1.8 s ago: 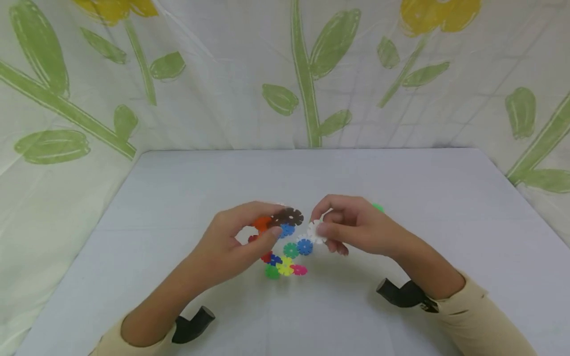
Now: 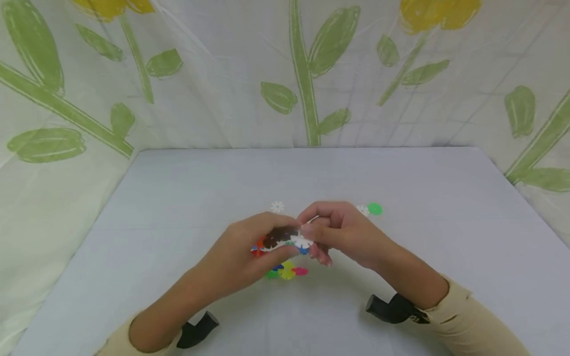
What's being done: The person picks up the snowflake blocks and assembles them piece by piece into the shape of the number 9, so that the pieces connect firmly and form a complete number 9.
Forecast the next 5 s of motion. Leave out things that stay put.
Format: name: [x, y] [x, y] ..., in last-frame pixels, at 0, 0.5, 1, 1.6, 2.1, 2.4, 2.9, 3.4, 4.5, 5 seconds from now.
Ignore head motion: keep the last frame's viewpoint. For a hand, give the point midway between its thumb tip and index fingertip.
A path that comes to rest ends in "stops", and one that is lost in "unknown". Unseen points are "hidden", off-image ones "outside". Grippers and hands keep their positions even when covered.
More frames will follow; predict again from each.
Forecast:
white snowflake block: [302, 239] [291, 236] [286, 235] [285, 233] [283, 230] [284, 231] [287, 239] [286, 243] [268, 234] hidden
white snowflake block: hidden hidden hidden [315, 247] [316, 223] [308, 228] [306, 234] [301, 239] [284, 228] [281, 231]
blue snowflake block: [304, 249] [304, 249] [304, 249] [303, 253] [300, 264] stops
left hand: [294, 239] [293, 241] [290, 240] [288, 239] [287, 233] [288, 236] [290, 243] [291, 248] [278, 238] [276, 239]
right hand: [300, 233] [299, 233] [309, 241] [315, 251] [310, 234] [303, 239] [301, 244] [299, 249] [291, 208] [272, 210]

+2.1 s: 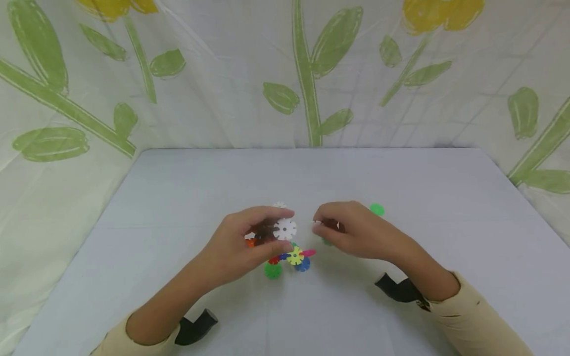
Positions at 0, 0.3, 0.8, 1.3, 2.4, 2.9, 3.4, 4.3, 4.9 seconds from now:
white snowflake block: [285, 229] [286, 231] [289, 239] [288, 243] [270, 234] hidden hidden hidden hidden
white snowflake block: [318, 223] [310, 228] [308, 234] [303, 239] [286, 228] [283, 231] [282, 230] [283, 224] [284, 232]
white snowflake block: [280, 205] [280, 205] [280, 205] [280, 205] [280, 205] [278, 206] [283, 206] [306, 221] [299, 233]
left hand: [289, 233] [290, 236] [292, 243] [293, 248] [280, 237] [278, 238] [279, 238] [279, 231] [278, 237]
right hand: [312, 234] [305, 239] [303, 244] [301, 249] [292, 209] [273, 210] [278, 209] [304, 221] [302, 232]

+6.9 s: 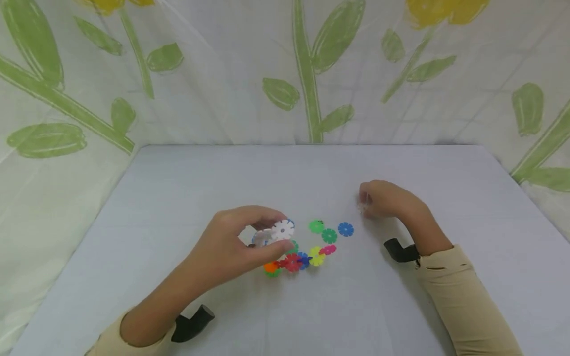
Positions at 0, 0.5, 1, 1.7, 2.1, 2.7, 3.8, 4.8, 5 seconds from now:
multicolored snowflake block chain: [281, 253] [279, 253] [277, 253] [278, 257] [277, 258] [273, 242] [270, 256] [273, 249] [272, 254]
white snowflake block: [362, 208] [362, 208] [322, 209] [302, 230] [299, 234] [281, 221] [273, 223] [280, 225] [281, 228]
light green snowflake block: [378, 208] [378, 208] [378, 208] [378, 208] [378, 208] hidden hidden [319, 219] [308, 232]
left hand: [285, 237] [283, 237] [286, 238] [288, 245] [288, 248] [278, 232] [271, 225] [275, 227] [276, 231]
right hand: [360, 209] [359, 208] [317, 220] [302, 244] [299, 246] [304, 223] [372, 203] [316, 217] [305, 228]

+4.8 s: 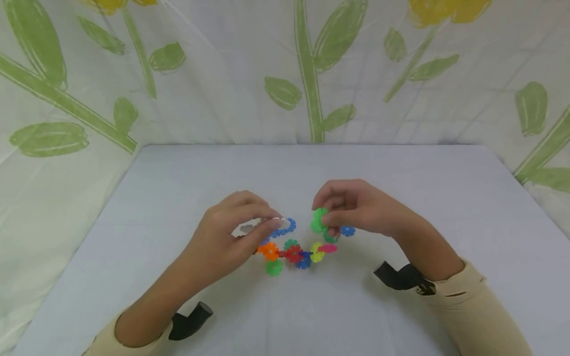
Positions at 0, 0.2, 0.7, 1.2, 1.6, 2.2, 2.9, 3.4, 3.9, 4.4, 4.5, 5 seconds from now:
light green snowflake block: [321, 219] [310, 231] [301, 231] [299, 231] [298, 233] [293, 231] [287, 230] [286, 230] [286, 229] [282, 225] stops
light green snowflake block: [318, 227] hidden hidden hidden hidden hidden [319, 226] [314, 232] [312, 219] [305, 221] stops
left hand: [276, 226] [277, 230] [278, 231] [279, 231] [281, 234] [291, 240] [287, 235] [287, 235] [286, 236] [283, 231] stops
right hand: [317, 217] [306, 227] [298, 228] [297, 226] [296, 231] [295, 221] [316, 230] [313, 235] [310, 225] [300, 234] stops

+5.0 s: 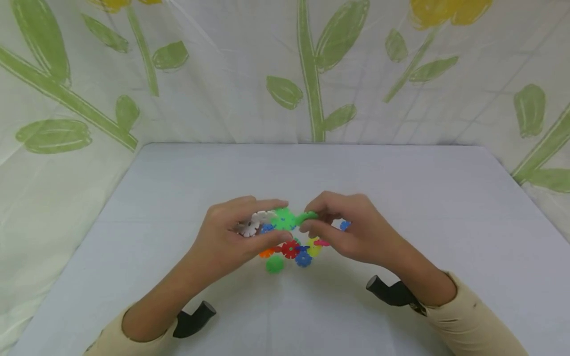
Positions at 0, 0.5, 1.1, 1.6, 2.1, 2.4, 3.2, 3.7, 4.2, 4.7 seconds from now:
multicolored snowflake block chain: [276, 237] [277, 238] [279, 239] [275, 235] [282, 255] [272, 255] [280, 259] [283, 256] [281, 273] [281, 258]
light green snowflake block: [283, 220] [284, 221] [285, 224] [267, 220] hidden hidden hidden hidden hidden hidden
light green snowflake block: [305, 217] [305, 219] [303, 222] [284, 217] [277, 218] [275, 215] [281, 222] [285, 225] [278, 218] [258, 196]
teal snowflake block: [333, 234] [333, 234] [333, 234] [333, 234] [333, 234] [331, 231] [306, 227] [303, 232] [295, 222] [271, 194]
left hand: [283, 225] [284, 226] [288, 230] [275, 224] [270, 220] [267, 218] [274, 225] [281, 232] [274, 218] [252, 194]
right hand: [301, 229] [300, 232] [296, 235] [300, 218] [328, 235] [328, 235] [300, 219] [298, 221] [299, 212] [299, 205]

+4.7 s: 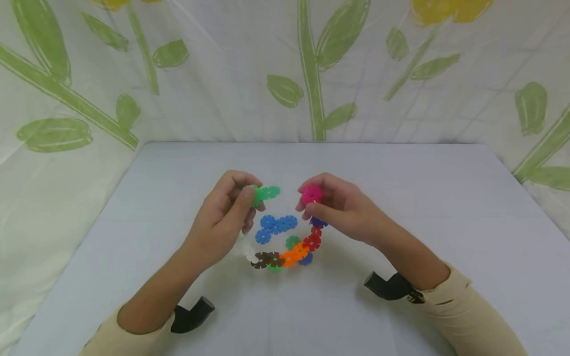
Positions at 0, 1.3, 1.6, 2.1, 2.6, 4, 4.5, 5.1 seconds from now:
multicolored snowflake block chain: [281, 257] [284, 258] [273, 253] [249, 237] [250, 239] [263, 249] [263, 248] [263, 236]
light green snowflake block: hidden [261, 206] [247, 208] [222, 212] [228, 215] [249, 228] [244, 222] [239, 217]
light green snowflake block: [259, 195] hidden [254, 202] [237, 202] [243, 207] [263, 220] [259, 212] [254, 207]
teal snowflake block: [272, 192] [276, 204] [272, 201] [250, 204] [258, 209] [275, 226] [273, 219] [267, 210]
teal snowflake block: [294, 242] [294, 242] [294, 242] [294, 242] [306, 249] [296, 223] [298, 214] [312, 203]
left hand: [253, 192] [277, 206] [269, 202] [259, 207] [263, 212] [282, 226] [277, 219] [273, 213]
right hand: [299, 204] [293, 207] [291, 207] [289, 240] [300, 253] [292, 228] [298, 215] [311, 202]

